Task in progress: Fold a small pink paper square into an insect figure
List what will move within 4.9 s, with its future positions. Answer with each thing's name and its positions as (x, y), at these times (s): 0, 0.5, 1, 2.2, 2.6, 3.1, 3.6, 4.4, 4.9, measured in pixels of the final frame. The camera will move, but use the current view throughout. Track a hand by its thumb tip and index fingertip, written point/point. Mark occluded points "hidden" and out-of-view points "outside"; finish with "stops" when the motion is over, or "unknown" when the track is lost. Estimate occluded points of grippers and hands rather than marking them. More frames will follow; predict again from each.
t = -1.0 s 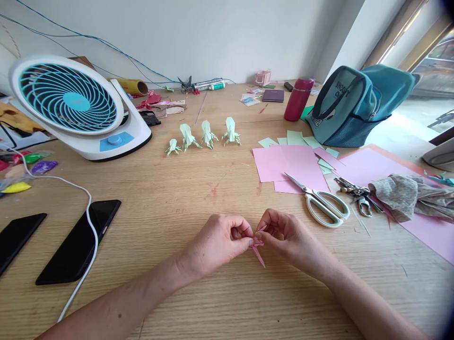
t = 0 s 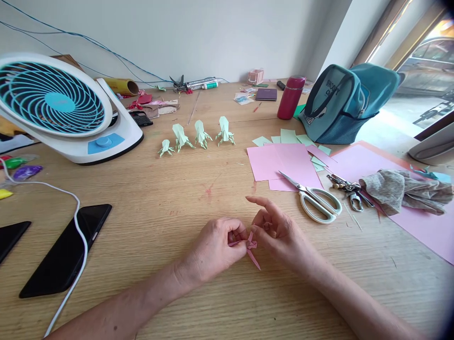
pink folded paper insect: (250, 246) (249, 230) (249, 222) (250, 226) (248, 227) (244, 225) (240, 225) (240, 232) (241, 235)
left hand: (251, 242)/(245, 249) (257, 225)/(245, 232) (254, 217)/(247, 226) (239, 208)/(242, 234) (250, 225)/(243, 229) (249, 223)/(244, 225) (247, 223)/(240, 230) (248, 232)/(239, 239) (251, 233)/(242, 239)
right hand: (252, 231)/(245, 202) (260, 208)/(255, 200) (242, 226)/(253, 229) (244, 232)/(252, 238) (244, 234)/(251, 243) (244, 227)/(250, 236) (245, 224)/(249, 230) (252, 230)/(253, 237) (248, 234)/(260, 238)

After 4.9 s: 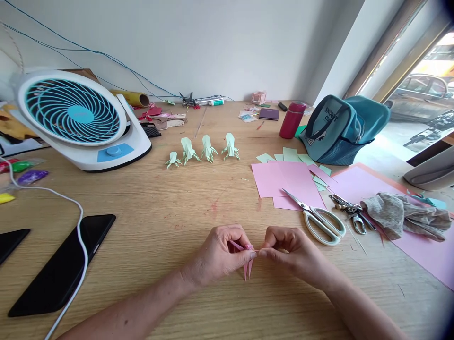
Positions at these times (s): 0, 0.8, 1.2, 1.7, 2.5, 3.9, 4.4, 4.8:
pink folded paper insect: (249, 254) (251, 247) (254, 237) (256, 239) (256, 246) (296, 259) stops
left hand: (258, 253)/(249, 259) (260, 242)/(248, 247) (257, 237)/(251, 244) (255, 240)/(253, 246) (260, 244)/(254, 239) (316, 249)/(300, 262) (319, 252)/(301, 264) (320, 251)/(300, 263)
right hand: (256, 254)/(268, 258) (248, 253)/(252, 258) (253, 246)/(260, 252) (249, 249)/(260, 255) (252, 252)/(261, 260) (303, 253)/(303, 256) stops

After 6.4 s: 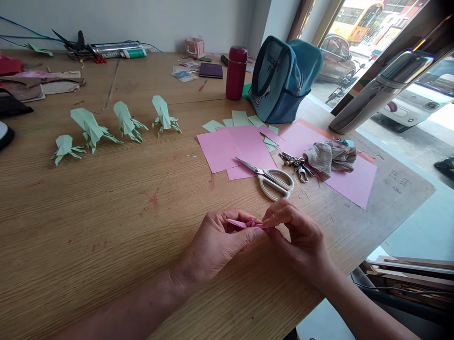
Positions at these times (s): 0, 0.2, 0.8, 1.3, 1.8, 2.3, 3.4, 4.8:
pink folded paper insect: (250, 225) (249, 225) (251, 229) (250, 243) (247, 232) (245, 233) (246, 228) (243, 230)
left hand: (268, 230)/(262, 231) (268, 230)/(266, 232) (253, 227)/(263, 231) (250, 233)/(263, 238) (256, 235)/(256, 237) (257, 234)/(257, 238) (255, 230)/(255, 232) (248, 229)/(254, 234)
right hand: (267, 227)/(267, 233) (268, 226)/(265, 231) (268, 229)/(260, 236) (260, 235)/(262, 238) (252, 232)/(260, 238) (254, 232)/(260, 236) (256, 227)/(259, 232) (251, 235)/(256, 233)

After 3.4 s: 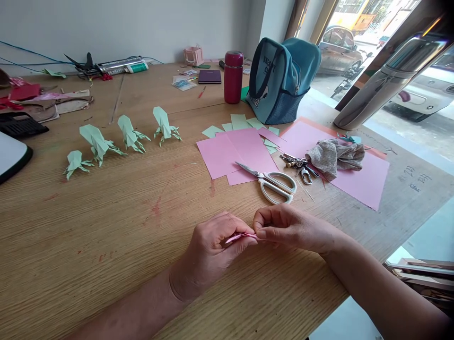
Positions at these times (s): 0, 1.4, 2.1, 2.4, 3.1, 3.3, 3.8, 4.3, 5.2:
pink folded paper insect: (245, 236) (243, 239) (240, 237) (240, 236) (239, 235) (237, 235) (237, 233) (235, 232) (238, 236)
left hand: (254, 239)/(255, 241) (248, 237)/(253, 243) (249, 236)/(253, 242) (246, 236)/(250, 242) (249, 235)/(251, 240) (248, 234)/(250, 241) (249, 233)/(249, 241) (247, 231)/(246, 239) (251, 237)/(249, 241)
right hand: (254, 236)/(260, 240) (251, 244)/(257, 241) (249, 242)/(257, 228) (249, 238)/(256, 228) (249, 240)/(255, 226) (250, 243)/(256, 226) (250, 235)/(254, 227) (252, 233)/(258, 233) (252, 237)/(253, 223)

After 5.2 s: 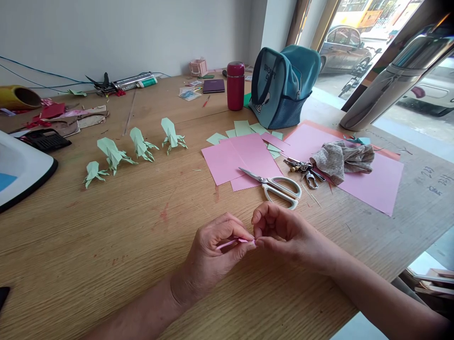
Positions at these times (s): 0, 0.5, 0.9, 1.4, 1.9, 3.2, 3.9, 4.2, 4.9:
right hand: (255, 243)/(256, 229) (259, 245)/(261, 237) (259, 244)/(265, 245) (256, 242)/(257, 228) (258, 241)/(260, 235) (254, 241)/(258, 232) (254, 240)/(261, 231) (253, 240)/(255, 227) (257, 234)/(260, 233)

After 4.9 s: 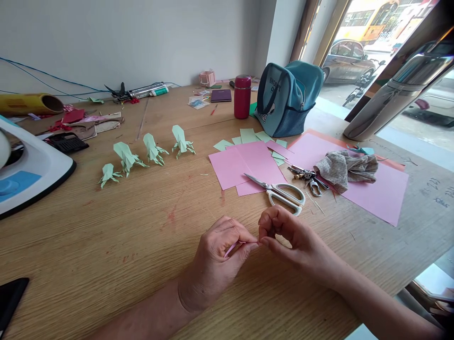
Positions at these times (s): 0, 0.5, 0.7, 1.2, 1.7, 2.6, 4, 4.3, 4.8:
left hand: (257, 241)/(259, 248) (260, 242)/(258, 246) (261, 244)/(260, 247) (263, 245)/(259, 251) (257, 242)/(256, 248) (251, 241)/(254, 250) (252, 240)/(258, 244) (250, 244)/(256, 251) (247, 245)/(254, 253)
right hand: (262, 237)/(266, 236) (267, 246)/(262, 251) (270, 245)/(261, 251) (272, 249)/(258, 254) (264, 242)/(260, 248) (263, 244)/(260, 248) (267, 240)/(263, 247) (264, 245)/(261, 249) (264, 245)/(262, 255)

